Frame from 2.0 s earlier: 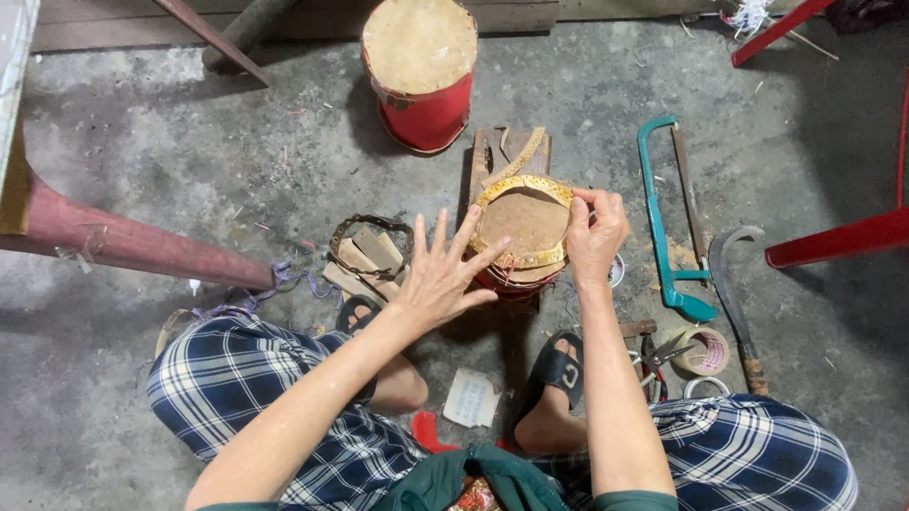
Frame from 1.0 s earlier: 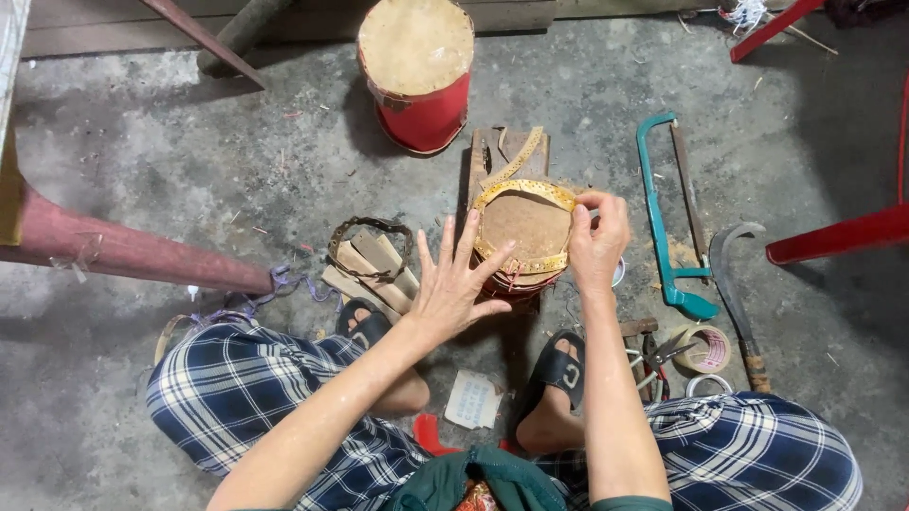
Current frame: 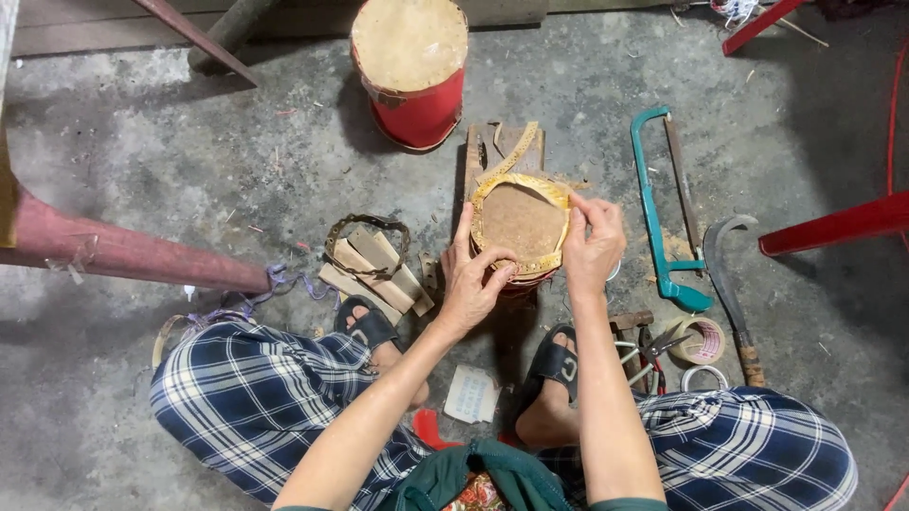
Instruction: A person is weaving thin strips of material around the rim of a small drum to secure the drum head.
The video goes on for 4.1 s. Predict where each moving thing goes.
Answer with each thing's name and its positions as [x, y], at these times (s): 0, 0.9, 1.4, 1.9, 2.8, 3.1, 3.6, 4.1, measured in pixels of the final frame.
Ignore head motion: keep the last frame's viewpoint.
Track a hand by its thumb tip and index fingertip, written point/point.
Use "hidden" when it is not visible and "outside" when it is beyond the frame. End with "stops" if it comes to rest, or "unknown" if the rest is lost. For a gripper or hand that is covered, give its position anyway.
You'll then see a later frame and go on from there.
left hand: [516, 265]/[519, 256] [515, 271]/[518, 244] [514, 272]/[501, 221] [513, 278]/[491, 221] [512, 274]/[518, 268] [513, 276]/[518, 268] [512, 278]/[488, 194] [512, 279]/[495, 197]
right hand: [577, 208]/[572, 194] [567, 242]/[581, 230] [582, 219]/[584, 227] [587, 222]/[587, 226] [577, 223]/[552, 206] [578, 224]/[550, 200] [577, 227]/[541, 191] [575, 226]/[540, 187]

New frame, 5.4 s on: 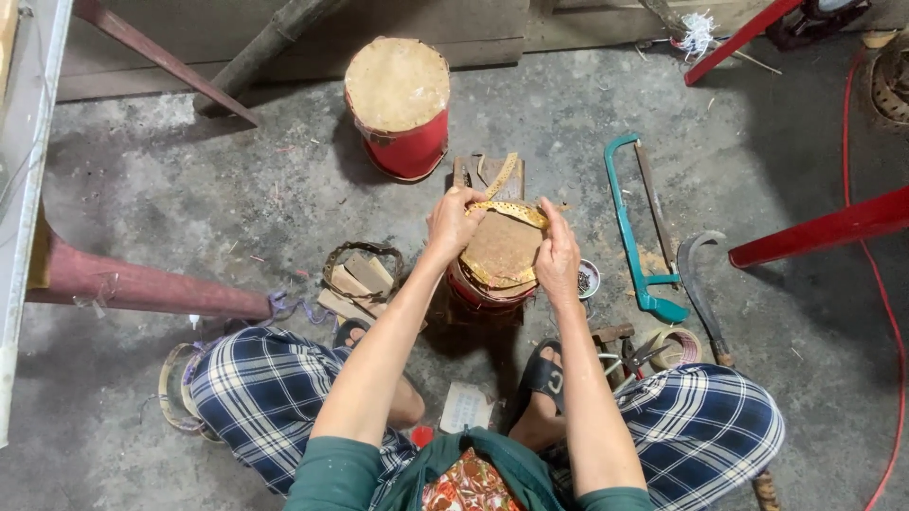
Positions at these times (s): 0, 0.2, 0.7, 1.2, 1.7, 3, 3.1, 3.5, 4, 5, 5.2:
yellow strip hoop with red tie: [504, 243] [507, 240] [514, 267] [518, 278] [517, 251] [506, 242] stops
left hand: [484, 214]/[485, 202] [485, 215]/[490, 202] [523, 253]/[523, 266] [528, 263]/[517, 286] [495, 219]/[512, 207] [468, 222]/[466, 208] [470, 222]/[467, 207] [473, 226]/[470, 209] [465, 225]/[467, 202] [471, 233]/[505, 211] [505, 255]/[502, 209]
right hand: [553, 243]/[539, 197] [558, 229]/[554, 194] [530, 255]/[526, 254] [536, 270]/[531, 275] [565, 243]/[544, 256] [549, 210]/[550, 220] [548, 211]/[549, 221] [551, 210]/[554, 215] [546, 213]/[551, 215] [547, 216]/[542, 214] [546, 214]/[541, 212]

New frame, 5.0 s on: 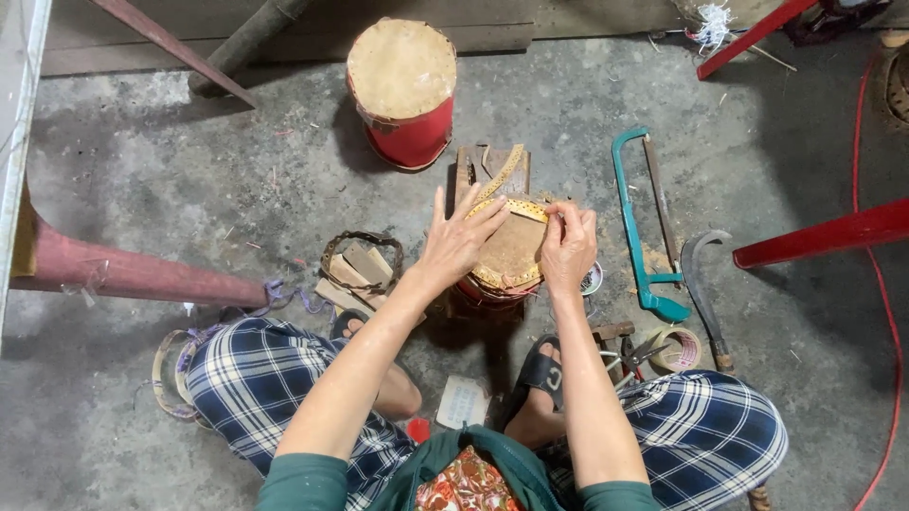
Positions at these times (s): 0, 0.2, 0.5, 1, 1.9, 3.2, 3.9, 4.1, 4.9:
yellow strip hoop with red tie: [508, 243] [507, 241] [509, 244] [511, 241] [516, 238] [512, 236] [513, 228] [512, 226] [521, 220]
left hand: [474, 230]/[509, 209] [508, 254]/[506, 207] [512, 282]/[506, 208] [510, 286]/[506, 208] [505, 232]/[502, 192] [509, 275]/[491, 212] [497, 259]/[507, 256] [496, 259]/[510, 257] [501, 262]/[499, 259]
right hand: [552, 215]/[547, 213] [552, 213]/[547, 211] [551, 212]/[547, 211] [555, 215]/[551, 208] [502, 261]/[543, 203] [501, 257]/[543, 199] [532, 223]/[544, 190] [531, 222]/[543, 190] [571, 237]/[585, 219]

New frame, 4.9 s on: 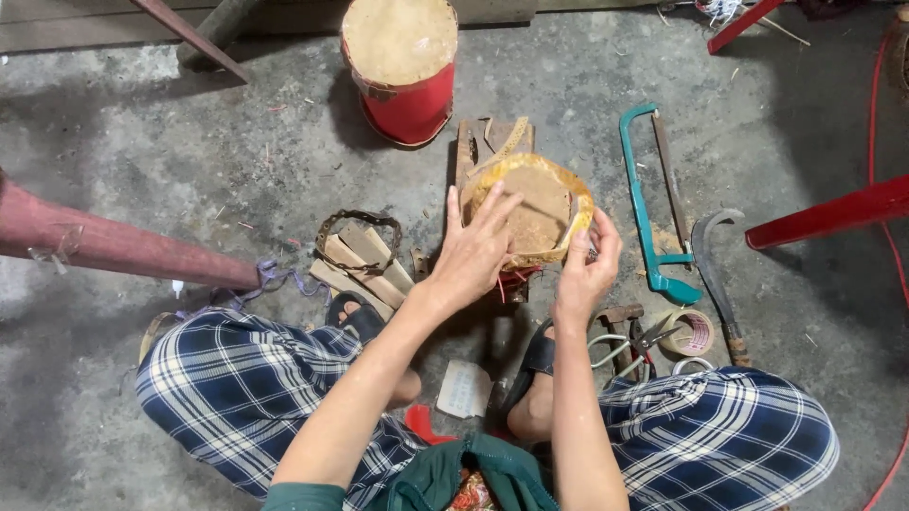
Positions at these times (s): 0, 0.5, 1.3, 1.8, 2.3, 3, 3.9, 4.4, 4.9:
yellow strip hoop with red tie: [528, 210] [498, 205] [488, 209] [504, 214] [499, 209] [492, 209] [445, 216] [463, 218] [489, 234]
left hand: [506, 254]/[504, 251] [522, 245]/[517, 238] [527, 257]/[522, 245] [519, 255]/[509, 257] [520, 250]/[512, 255] [518, 249]/[506, 252] [487, 227]/[475, 218] [524, 258]/[514, 251] [525, 254]/[514, 250]
right hand: [582, 228]/[596, 210] [522, 283]/[553, 252] [498, 291]/[508, 298] [583, 262]/[575, 291] [584, 261]/[577, 281] [584, 258]/[579, 255] [510, 264]/[510, 264] [528, 260]/[532, 264] [544, 252]/[542, 271]

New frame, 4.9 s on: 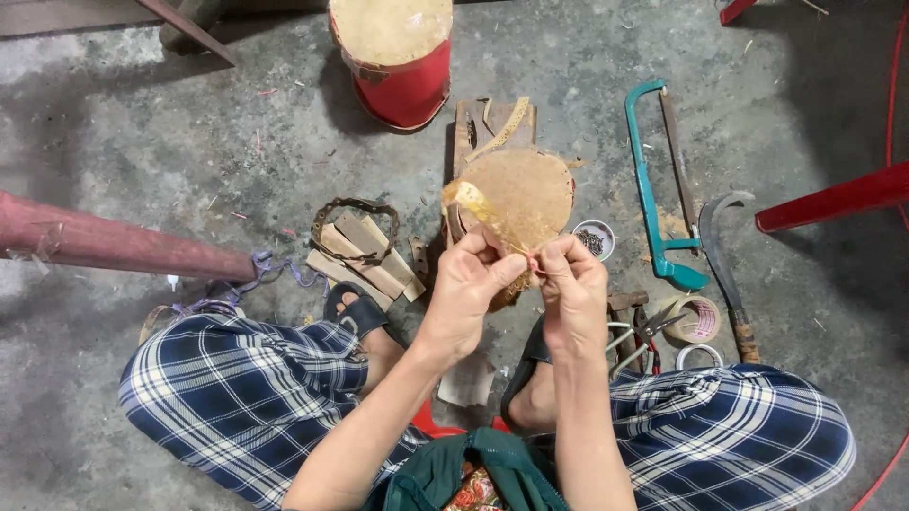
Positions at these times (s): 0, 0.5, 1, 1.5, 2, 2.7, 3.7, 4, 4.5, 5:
yellow strip hoop with red tie: [490, 230] [521, 251] [450, 225] [530, 270] [482, 254] [499, 238] [450, 243] [452, 239] [455, 240] [510, 261]
left hand: [529, 253]/[517, 248] [556, 272]/[552, 261] [500, 239]/[491, 232] [556, 292]/[553, 280] [518, 254]/[507, 240] [544, 291]/[523, 290] [511, 253]/[494, 238] [512, 252]/[503, 244] [498, 248]/[494, 241] [558, 307]/[539, 301]
right hand: [549, 247]/[547, 267] [559, 238]/[554, 256] [521, 273]/[527, 287] [565, 245]/[562, 260] [546, 271]/[551, 273] [569, 255]/[565, 271] [526, 261]/[530, 280] [493, 279]/[498, 299] [484, 283]/[489, 299] [555, 259]/[558, 281]

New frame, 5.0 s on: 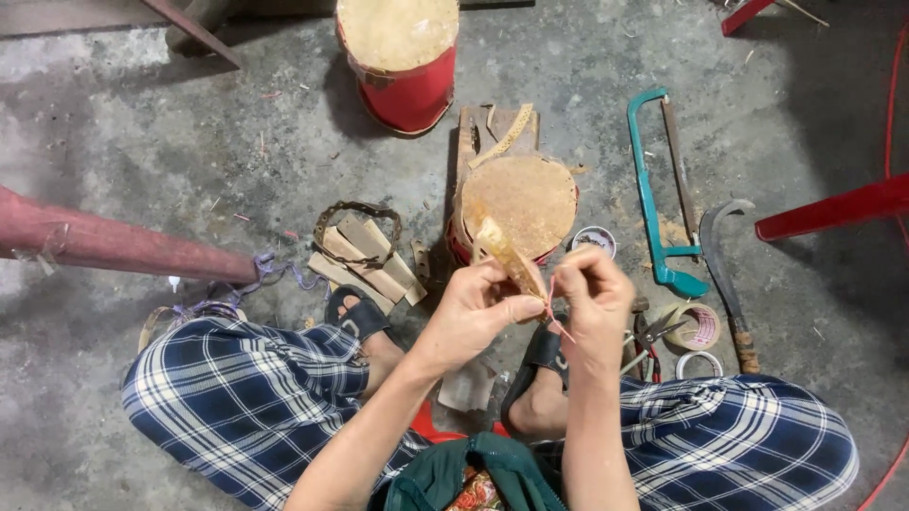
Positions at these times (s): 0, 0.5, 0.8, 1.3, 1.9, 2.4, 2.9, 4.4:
yellow strip hoop with red tie: [511, 263] [471, 238] [493, 255] [481, 263] [510, 251] [466, 283] [466, 291] [461, 304]
left hand: [560, 309]/[540, 303] [520, 262]/[513, 252] [551, 306]/[544, 291] [548, 289]/[538, 280] [553, 288]/[541, 268] [512, 337]/[511, 341] [516, 339]/[524, 350] [518, 377]/[526, 368]
right hand: [557, 261]/[559, 283] [534, 283]/[539, 274] [551, 273]/[549, 283] [549, 275]/[550, 272] [581, 276]/[564, 285] [538, 346]/[556, 341] [539, 352]/[546, 345] [541, 374]/[547, 358]

